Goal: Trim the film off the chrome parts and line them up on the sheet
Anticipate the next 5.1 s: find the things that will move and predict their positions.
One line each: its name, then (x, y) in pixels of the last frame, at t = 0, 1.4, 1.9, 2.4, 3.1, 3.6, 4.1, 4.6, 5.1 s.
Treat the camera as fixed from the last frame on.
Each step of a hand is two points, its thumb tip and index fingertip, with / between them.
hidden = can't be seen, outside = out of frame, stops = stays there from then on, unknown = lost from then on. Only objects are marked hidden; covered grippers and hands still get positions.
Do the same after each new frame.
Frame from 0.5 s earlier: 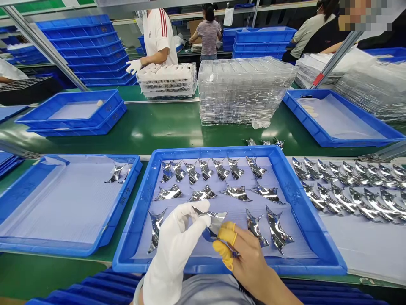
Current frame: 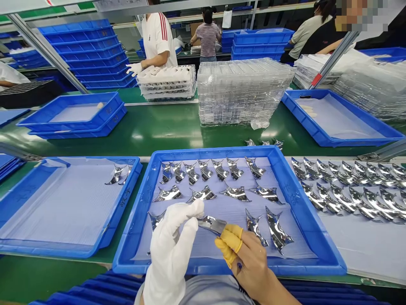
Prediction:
chrome part: (213, 225) (345, 236) (338, 241) (337, 238) stops
chrome part: (255, 227) (255, 227) (255, 227) (243, 235) (218, 208) (222, 224) (224, 230) (218, 229) (217, 233)
right hand: (226, 240)/(213, 235) (356, 252)/(349, 252) (357, 244)/(343, 237) (278, 226)/(268, 228) (232, 227)/(232, 247) (240, 231)/(224, 235) (236, 237)/(219, 235) (248, 230)/(231, 209) (236, 239)/(217, 235)

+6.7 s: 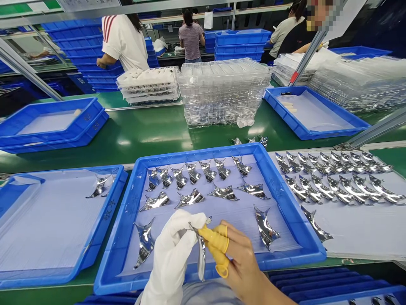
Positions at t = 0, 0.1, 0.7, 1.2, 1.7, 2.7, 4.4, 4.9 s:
chrome part: (201, 252) (201, 252) (201, 247) (206, 249) (200, 233) (206, 223) (200, 243) (202, 244)
left hand: (193, 229)/(199, 220) (194, 229)/(200, 220) (190, 227)/(195, 217) (194, 227)/(197, 217) (190, 218)/(190, 210) (188, 227)/(189, 223) (194, 201)/(190, 197) unknown
right hand: (214, 238)/(192, 241) (212, 238)/(191, 239) (214, 245)/(194, 235) (212, 239)/(191, 236) (211, 248)/(200, 239) (218, 233)/(211, 247) (209, 238)/(213, 243) (203, 223)/(213, 237)

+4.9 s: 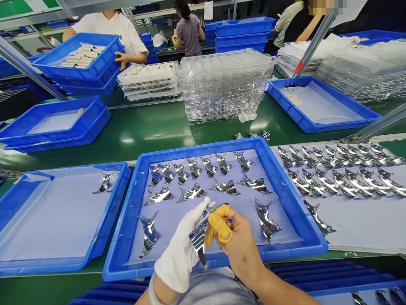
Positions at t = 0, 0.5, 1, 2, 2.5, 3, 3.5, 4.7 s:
chrome part: (200, 235) (202, 231) (204, 227) (158, 226) (160, 226) stops
chrome part: (266, 220) (266, 220) (266, 220) (265, 222) (265, 222) (227, 216) (210, 217) (218, 214)
right hand: (202, 215)/(212, 229) (207, 230)/(217, 242) (212, 230)/(221, 248) (243, 208)/(233, 204) (267, 207)/(261, 205) (231, 217)/(228, 217) (216, 234)/(208, 235) (220, 223)/(217, 237)

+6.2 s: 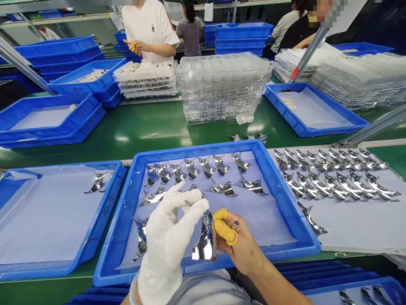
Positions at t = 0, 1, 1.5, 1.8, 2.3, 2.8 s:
chrome part: (206, 237) (206, 240) (205, 239) (207, 239) (205, 228) (207, 230)
left hand: (199, 201)/(193, 196) (200, 199)/(198, 198) (208, 214)/(211, 205) unknown
right hand: (215, 219)/(214, 229) (209, 230)/(218, 237) (207, 217)/(213, 236) (213, 229)/(224, 246) (214, 233)/(220, 248) (215, 241)/(222, 259)

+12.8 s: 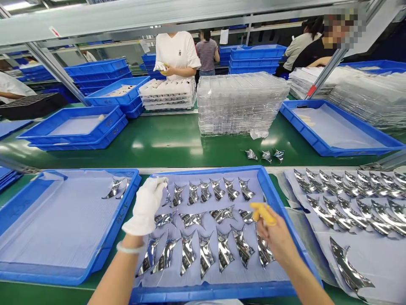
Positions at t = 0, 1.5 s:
chrome part: (166, 194) (388, 272)
right hand: (256, 208)/(255, 211) (387, 283)/(378, 285)

